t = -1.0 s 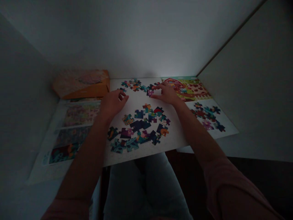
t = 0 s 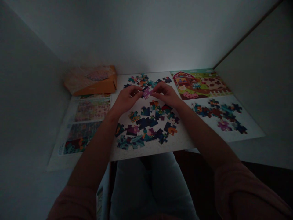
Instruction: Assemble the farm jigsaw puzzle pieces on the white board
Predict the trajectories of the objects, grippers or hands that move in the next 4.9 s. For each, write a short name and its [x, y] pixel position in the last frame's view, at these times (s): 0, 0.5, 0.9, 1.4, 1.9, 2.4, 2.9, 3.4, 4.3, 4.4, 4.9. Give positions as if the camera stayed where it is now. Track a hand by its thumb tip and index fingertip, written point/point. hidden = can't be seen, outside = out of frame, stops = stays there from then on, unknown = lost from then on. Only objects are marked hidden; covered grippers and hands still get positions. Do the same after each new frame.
pink and purple puzzle piece: [146, 92] [133, 105] stops
blue patterned puzzle piece: [129, 86] [129, 86] [129, 88] [129, 90] [142, 89] [221, 98] hidden hidden hidden hidden hidden
navy puzzle piece with red figure: [160, 82] [160, 82] [160, 82] [160, 82] [160, 82] [160, 82] [160, 82] [160, 84] [146, 86] [143, 85] [137, 86]
navy and purple puzzle piece: [167, 80] [167, 80] [167, 80] [167, 80] [167, 80] [167, 80] [167, 80] [167, 80] [167, 80] [167, 80] [163, 86]
left hand: [144, 93]/[142, 93] [126, 95]/[128, 91] [130, 96]/[130, 88] [130, 94]/[128, 86] [143, 94]/[139, 92] [142, 90]/[138, 86] [135, 87]/[133, 87] [137, 87]/[135, 87] [140, 89]/[137, 91] [137, 88]/[135, 90] [132, 86]/[129, 89]
right hand: [149, 95]/[155, 93] [156, 87]/[160, 86] [156, 91]/[156, 88] [156, 91]/[156, 88] [145, 95]/[149, 92] [221, 97]/[224, 95] [175, 88]/[179, 86] [158, 87]/[163, 83] [165, 87]/[165, 80] [164, 89]/[165, 81] [162, 89]/[165, 86]

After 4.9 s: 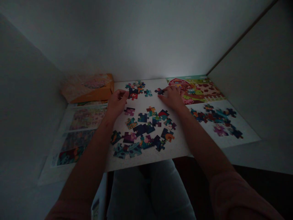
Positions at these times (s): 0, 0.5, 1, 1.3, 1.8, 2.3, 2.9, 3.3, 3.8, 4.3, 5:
navy puzzle piece with red figure: [133, 94] [135, 94] [135, 94] [136, 93] [137, 93] [137, 93] [137, 93] [136, 93] [136, 93] [136, 93] [136, 106]
navy and purple puzzle piece: [160, 92] [157, 92] [157, 92] [154, 92] [153, 95] [153, 95] [154, 94] [154, 94] [154, 94] [154, 94] [151, 107]
left hand: [129, 92]/[126, 96] [129, 93]/[128, 96] [132, 91]/[128, 96] [131, 92]/[128, 96] [132, 91]/[129, 95] [132, 91]/[129, 95] [131, 91]/[129, 95] [131, 91]/[128, 95] [130, 92]/[129, 95] [131, 91]/[129, 95] [131, 98]/[127, 101]
right hand: [159, 95]/[162, 91] [158, 96]/[158, 93] [156, 95]/[158, 89] [153, 92]/[155, 86] [152, 91]/[156, 89] [152, 90]/[158, 90] [154, 88]/[161, 89] [155, 90]/[161, 89] [154, 89]/[161, 90] [153, 90]/[160, 90] [152, 99]/[152, 97]

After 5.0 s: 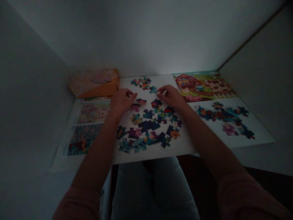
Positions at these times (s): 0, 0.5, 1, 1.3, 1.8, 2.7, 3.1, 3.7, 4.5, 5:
turquoise puzzle piece: [153, 90] [158, 90] [237, 113] hidden hidden hidden hidden hidden hidden hidden
dark blue puzzle piece with orange streak: [147, 81] [147, 81] [147, 81] [147, 81] [147, 81] [156, 99] [149, 97] [141, 104] stops
orange puzzle piece: [145, 86] [145, 86] [145, 86] [145, 86] [145, 86] [145, 86] [145, 86] [148, 87] [190, 108] [231, 109]
left hand: [136, 95]/[132, 97] [143, 104]/[139, 99] [148, 104]/[140, 98] [146, 104]/[144, 100] [144, 100]/[143, 99] [153, 104]/[151, 96] [143, 94]/[142, 91] [131, 94]/[131, 92] [138, 93]/[136, 94] [136, 93]/[135, 94]
right hand: [157, 96]/[157, 93] [156, 95]/[160, 89] [226, 114]/[231, 111] [186, 97]/[187, 96] [142, 86]/[146, 81] [155, 94]/[162, 94] [156, 94]/[159, 96] [146, 91]/[148, 84] [187, 106]/[196, 100] [222, 102]/[224, 103]

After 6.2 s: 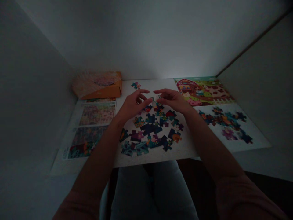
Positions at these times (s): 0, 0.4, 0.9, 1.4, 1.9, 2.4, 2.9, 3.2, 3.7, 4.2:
teal and pink puzzle piece: [136, 86] [136, 86] [136, 86] [137, 89] [223, 119] hidden hidden hidden hidden hidden
pile of colourful puzzle pieces: [151, 129] [151, 129] [151, 129] [151, 129] [151, 129] [152, 121] [152, 104] [152, 100] [149, 97] [149, 97]
left hand: [151, 100]/[148, 94] [150, 98]/[146, 95] [128, 85]/[125, 86] [128, 86]/[125, 86] [143, 83]/[139, 81] [149, 140]/[135, 120] [151, 112]/[139, 99] [148, 114]/[142, 102] [146, 145]/[148, 131] [141, 138]/[139, 131]
right hand: [155, 102]/[154, 94] [154, 96]/[158, 97] [145, 94]/[145, 93] [136, 89]/[139, 87] [220, 119]/[225, 118] [155, 134]/[160, 115] [155, 113]/[162, 100] [157, 114]/[160, 103] [160, 114]/[158, 111] [162, 113]/[159, 112]

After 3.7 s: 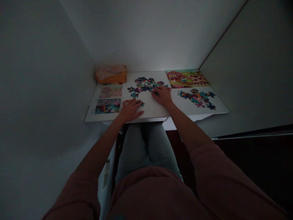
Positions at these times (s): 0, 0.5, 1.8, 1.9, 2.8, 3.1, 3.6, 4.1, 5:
light teal patterned puzzle piece: [141, 103] [141, 106] [137, 105] [137, 105] [136, 107] stops
teal patterned edge puzzle piece: hidden hidden hidden hidden hidden hidden hidden [144, 90] [148, 105]
left hand: [142, 111]/[144, 104] [139, 109]/[138, 105] [138, 107]/[138, 103] [139, 109]/[137, 104] [140, 109]/[140, 107] [136, 110]/[136, 107] [135, 110]/[133, 108] stops
right hand: [153, 94]/[152, 93] [154, 93]/[153, 94] [156, 94]/[156, 92] [156, 94]/[156, 91] [156, 94]/[157, 90] [156, 94]/[157, 92] [156, 92]/[157, 92] [141, 95]/[144, 92] [147, 108]/[146, 104]

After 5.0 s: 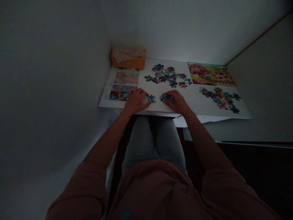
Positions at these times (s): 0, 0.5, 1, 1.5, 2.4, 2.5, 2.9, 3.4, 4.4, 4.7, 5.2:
teal patterned edge puzzle piece: [164, 97] [159, 99] stops
dark navy and green puzzle piece: hidden hidden [173, 83] [174, 84] [173, 94] [172, 95] [170, 98] [171, 98] [170, 88] stops
right hand: [163, 101]/[162, 96] [159, 102]/[154, 99] [157, 104]/[152, 101] [173, 87]/[176, 84] [169, 96]/[170, 92] [170, 96]/[171, 92] [172, 100]/[169, 94] [173, 100]/[171, 96] [166, 88]/[168, 80] [163, 92]/[165, 85] [143, 83]/[144, 77]

